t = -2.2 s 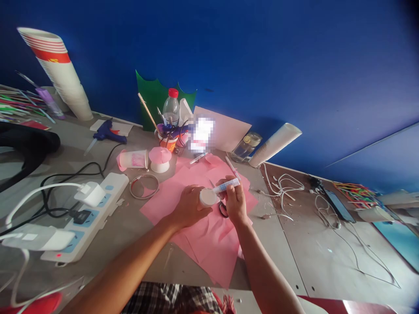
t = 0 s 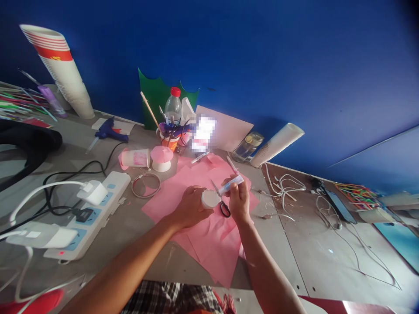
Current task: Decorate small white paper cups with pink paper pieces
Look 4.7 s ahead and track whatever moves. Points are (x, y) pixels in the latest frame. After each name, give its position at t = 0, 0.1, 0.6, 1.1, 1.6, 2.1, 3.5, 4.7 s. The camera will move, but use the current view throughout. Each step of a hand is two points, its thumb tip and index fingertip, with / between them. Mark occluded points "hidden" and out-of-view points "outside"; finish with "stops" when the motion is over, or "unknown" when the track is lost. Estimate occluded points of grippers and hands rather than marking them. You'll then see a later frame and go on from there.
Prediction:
white and blue glue tube: (230, 184) (229, 185) (233, 185) (230, 188) (232, 193) (231, 192) (233, 191) (235, 188)
right hand: (233, 182)/(229, 180) (232, 183)/(228, 180) (233, 183)/(231, 183) (226, 189)/(229, 186) (225, 195)/(228, 193) (230, 197)/(233, 194) (231, 195)/(235, 192) (231, 186)/(230, 187)

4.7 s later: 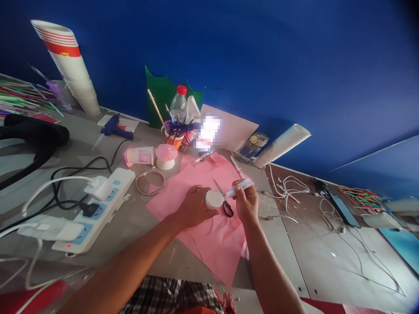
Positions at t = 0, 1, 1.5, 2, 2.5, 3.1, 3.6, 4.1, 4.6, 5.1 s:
small white paper cup: (213, 200) (201, 185) (201, 187) (204, 184) stops
white and blue glue tube: (240, 188) (244, 181) (239, 183) (229, 200) (211, 203) stops
left hand: (216, 213)/(215, 195) (207, 194)/(198, 175) (203, 191)/(193, 169) (218, 213)/(217, 193) (215, 207)/(218, 200) (215, 208)/(216, 200) stops
right hand: (235, 185)/(234, 187) (247, 182)/(244, 179) (245, 185)/(241, 184) (238, 201)/(230, 196) (228, 192)/(217, 205) (228, 205)/(218, 201) (228, 196)/(216, 206) (223, 205)/(216, 209) (222, 214)/(215, 204) (217, 216)/(217, 203)

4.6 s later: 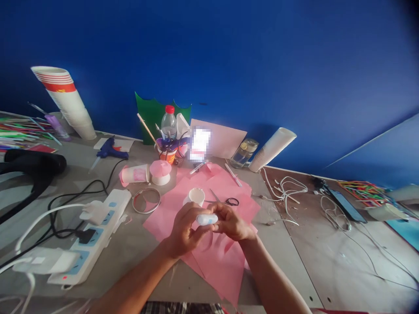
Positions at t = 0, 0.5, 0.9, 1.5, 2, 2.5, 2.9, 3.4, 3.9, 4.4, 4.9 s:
white and blue glue tube: (207, 219) (212, 217) (211, 217) (212, 217) (210, 216) (209, 220) (220, 219) (225, 217) (221, 217) (220, 214) (236, 181)
left hand: (211, 225)/(211, 216) (211, 223)/(209, 214) (210, 223)/(209, 214) (211, 222)/(208, 215) (209, 221)/(208, 213) (210, 224)/(209, 222) (220, 225)/(214, 231) (221, 224)/(214, 230) (219, 220)/(210, 227) (216, 214)/(213, 226) (202, 208)/(190, 190)
right hand: (217, 227)/(211, 217) (212, 229)/(212, 215) (216, 223)/(210, 216) (212, 228)/(209, 219) (218, 223)/(210, 216) (228, 192)/(226, 192) (223, 202)/(221, 205) (225, 204)/(220, 206) (221, 208)/(218, 209) (216, 207)/(215, 211) (237, 186)/(236, 185)

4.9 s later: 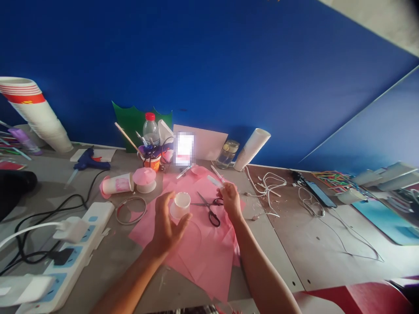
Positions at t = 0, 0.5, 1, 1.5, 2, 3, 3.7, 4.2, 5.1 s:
white and blue glue tube: (215, 182) (205, 186) stops
round pink paper piece: (199, 171) (199, 171) (199, 171) (197, 174) (188, 197) (185, 201) stops
left hand: (187, 212)/(175, 195) (189, 210)/(178, 191) (189, 210)/(182, 197) (190, 211)/(182, 198) stops
right hand: (222, 187)/(221, 186) (217, 190)/(217, 182) (207, 182)/(205, 172) (203, 172)/(199, 166) (195, 188)/(194, 186) (188, 190)/(189, 188) (191, 188)/(190, 186) (179, 205)/(180, 190) (179, 204)/(179, 193)

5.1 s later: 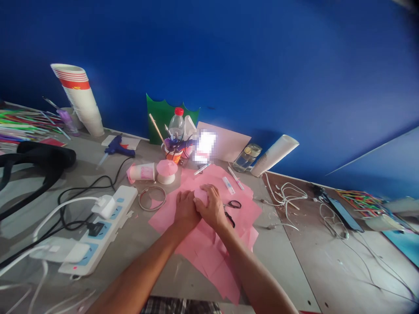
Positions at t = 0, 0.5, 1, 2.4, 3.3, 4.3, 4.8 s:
small white paper cup: hidden hidden hidden hidden hidden (211, 199) (199, 202)
round pink paper piece: (201, 195) (201, 197) hidden (202, 196) (199, 191) (206, 184) (190, 190)
left hand: (198, 204)/(199, 196) (204, 205)/(202, 196) (200, 203)/(202, 196) (201, 206)/(201, 197) (208, 199)/(203, 193) (192, 190)/(198, 185) (186, 181)/(196, 182)
right hand: (198, 199)/(199, 188) (200, 200)/(198, 188) (198, 199)/(189, 195) (200, 200)/(201, 187) (228, 187)/(223, 179) (210, 200)/(206, 191) unknown

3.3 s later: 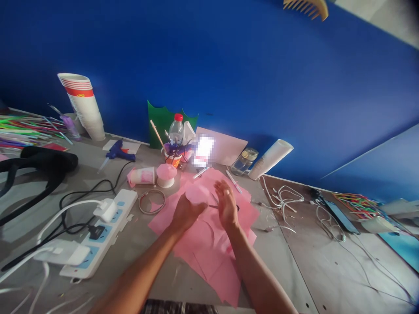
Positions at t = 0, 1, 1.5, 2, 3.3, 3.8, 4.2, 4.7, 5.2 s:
small white paper cup: hidden (209, 202) (198, 205) (199, 205) (200, 203) (196, 205) stops
round pink paper piece: (198, 194) (204, 187) (188, 194) (189, 194) (192, 192) (189, 194) stops
left hand: (206, 202)/(202, 197) (190, 193)/(197, 189) (184, 185)/(194, 186) unknown
right hand: (225, 190)/(220, 182) (209, 203)/(204, 195) unknown

